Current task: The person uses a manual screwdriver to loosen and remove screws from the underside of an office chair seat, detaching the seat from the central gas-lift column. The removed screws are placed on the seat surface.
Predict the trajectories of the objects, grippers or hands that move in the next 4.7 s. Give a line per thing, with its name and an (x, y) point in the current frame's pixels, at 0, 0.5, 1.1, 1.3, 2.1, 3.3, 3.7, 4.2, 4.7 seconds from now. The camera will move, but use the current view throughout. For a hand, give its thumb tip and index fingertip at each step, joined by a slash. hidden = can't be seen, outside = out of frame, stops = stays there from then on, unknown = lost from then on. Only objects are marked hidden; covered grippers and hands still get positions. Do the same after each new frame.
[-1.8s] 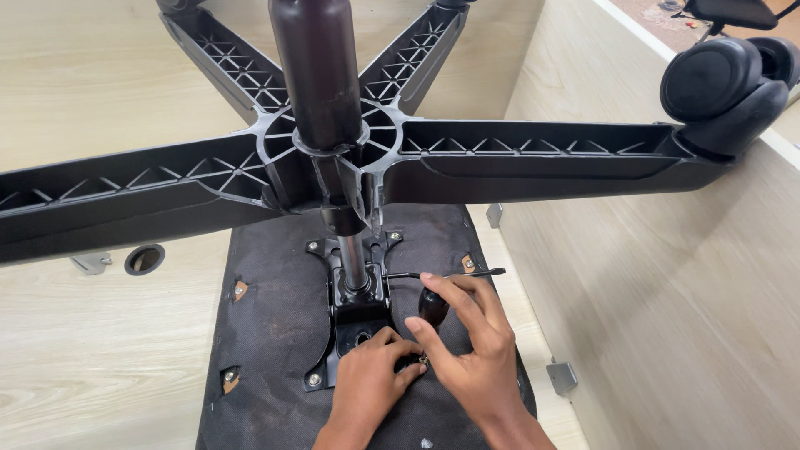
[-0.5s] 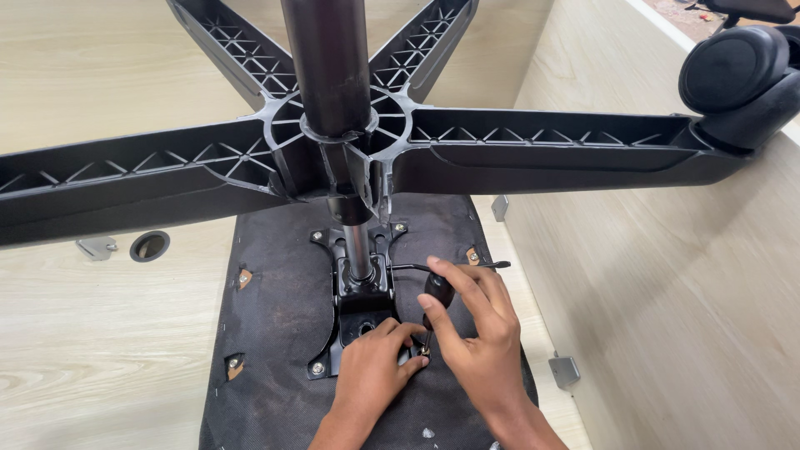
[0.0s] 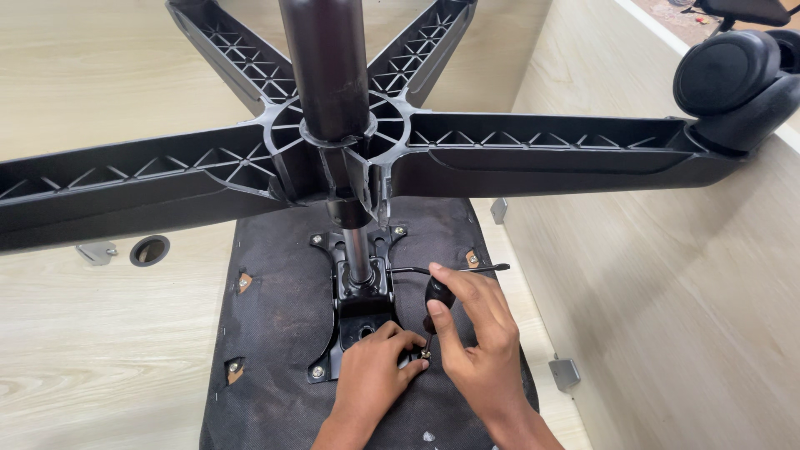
right hand: (432, 303)/(434, 270) (437, 304)/(427, 272) (417, 313)/(431, 272) (430, 309)/(431, 269) (430, 308)/(432, 266) (437, 303)/(434, 271) (425, 307)/(433, 272) (425, 304)/(437, 273) (432, 302)/(434, 266)

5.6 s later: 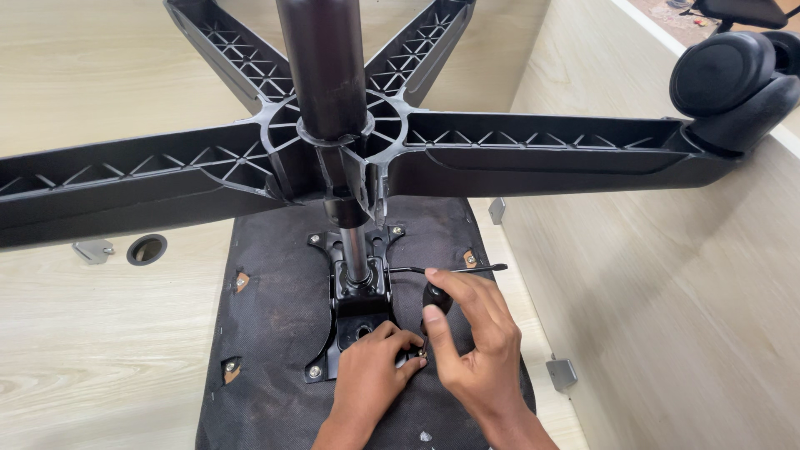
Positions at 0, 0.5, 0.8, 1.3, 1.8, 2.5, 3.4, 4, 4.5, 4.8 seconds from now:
right hand: (429, 307)/(432, 275) (420, 308)/(435, 272) (413, 314)/(433, 270) (432, 297)/(435, 260) (404, 310)/(427, 271) (411, 305)/(435, 270) (437, 302)/(429, 276) (432, 301)/(434, 268) (428, 302)/(439, 270) (436, 304)/(430, 272)

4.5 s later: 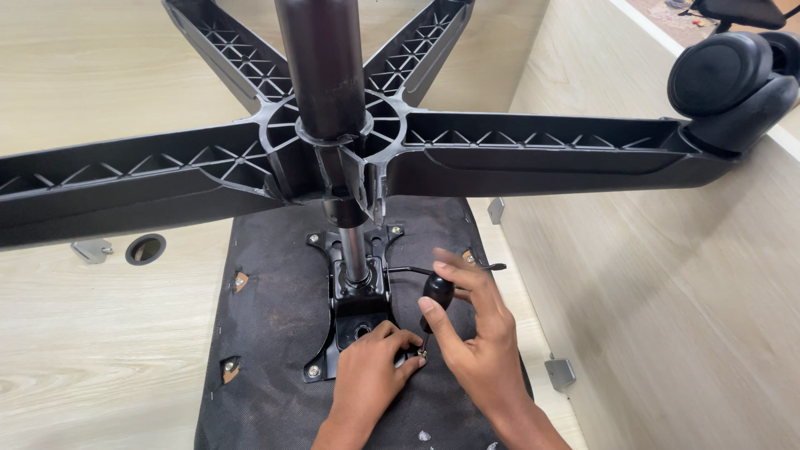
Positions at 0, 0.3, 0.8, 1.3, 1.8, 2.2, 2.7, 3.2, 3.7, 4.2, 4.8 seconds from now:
right hand: (428, 302)/(438, 270) (436, 304)/(430, 273) (425, 307)/(441, 272) (422, 306)/(430, 279) (429, 304)/(447, 278) (422, 308)/(441, 276) (429, 304)/(438, 279) (437, 303)/(440, 272) (418, 315)/(429, 280) (420, 309)/(431, 278) (433, 309)/(434, 274)

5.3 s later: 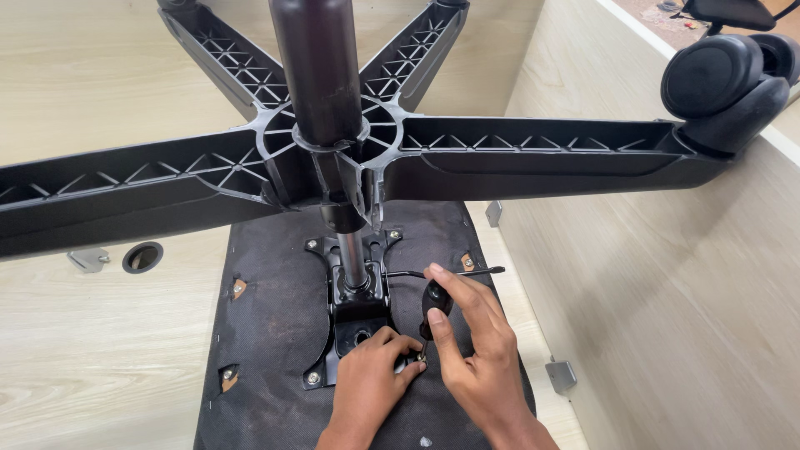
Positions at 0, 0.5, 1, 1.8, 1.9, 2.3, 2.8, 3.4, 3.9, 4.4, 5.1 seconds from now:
right hand: (431, 313)/(433, 271) (422, 320)/(425, 286) (418, 316)/(433, 278) (430, 307)/(437, 273) (424, 314)/(439, 276) (426, 318)/(438, 280) (430, 318)/(438, 284) (429, 311)/(437, 274) stops

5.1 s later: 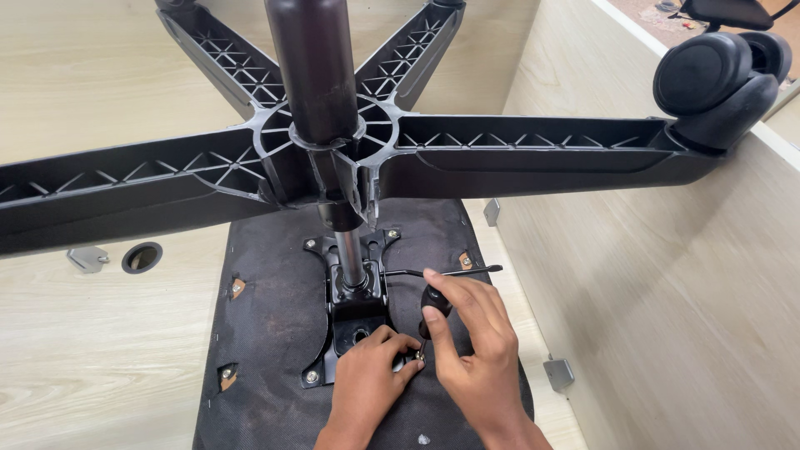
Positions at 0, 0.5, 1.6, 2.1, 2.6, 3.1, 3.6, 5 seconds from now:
silver screw: (419, 356) (419, 357) (419, 356) (420, 356) (418, 357) (420, 358) (419, 358) (378, 393)
left hand: (421, 365)/(416, 345) (421, 366)/(416, 345) (422, 365)/(415, 345) (422, 365)/(416, 345) (422, 366)/(415, 345) (422, 367)/(416, 347) (423, 366)/(417, 348) (363, 388)/(354, 371)
right hand: (429, 311)/(430, 275) (430, 310)/(441, 262) (423, 314)/(431, 281) (433, 310)/(434, 270) (422, 316)/(428, 279) (418, 313)/(429, 279) (443, 310)/(445, 276) (413, 297)/(422, 266)

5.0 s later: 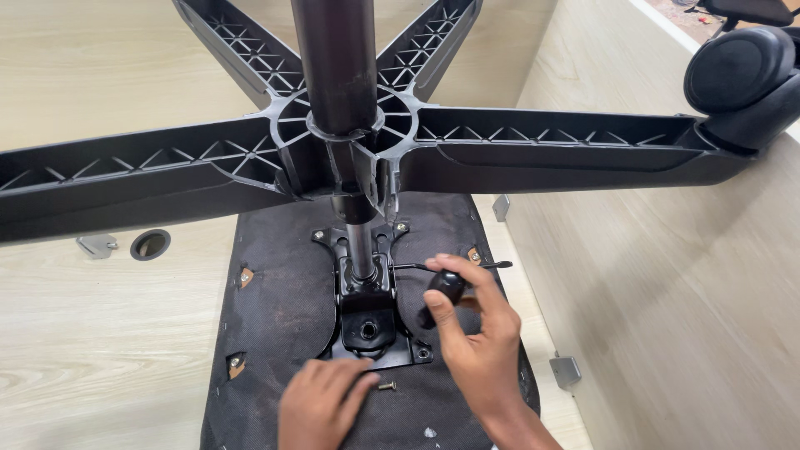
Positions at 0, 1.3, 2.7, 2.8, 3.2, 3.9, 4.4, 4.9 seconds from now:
black-handled screwdriver: (439, 296) (338, 324) (291, 345) (295, 340) (310, 330) (303, 338) stops
left hand: (372, 381)/(363, 364) (320, 373)/(311, 367) (313, 381)/(297, 364) (314, 378)/(301, 365) (320, 375)/(310, 366) stops
right hand: (428, 292)/(438, 261) (321, 333)/(329, 304) (282, 362)/(271, 333) (294, 356)/(272, 326) (298, 341)/(288, 311) (290, 352)/(277, 321) (293, 355)/(279, 320) (303, 342)/(289, 313)

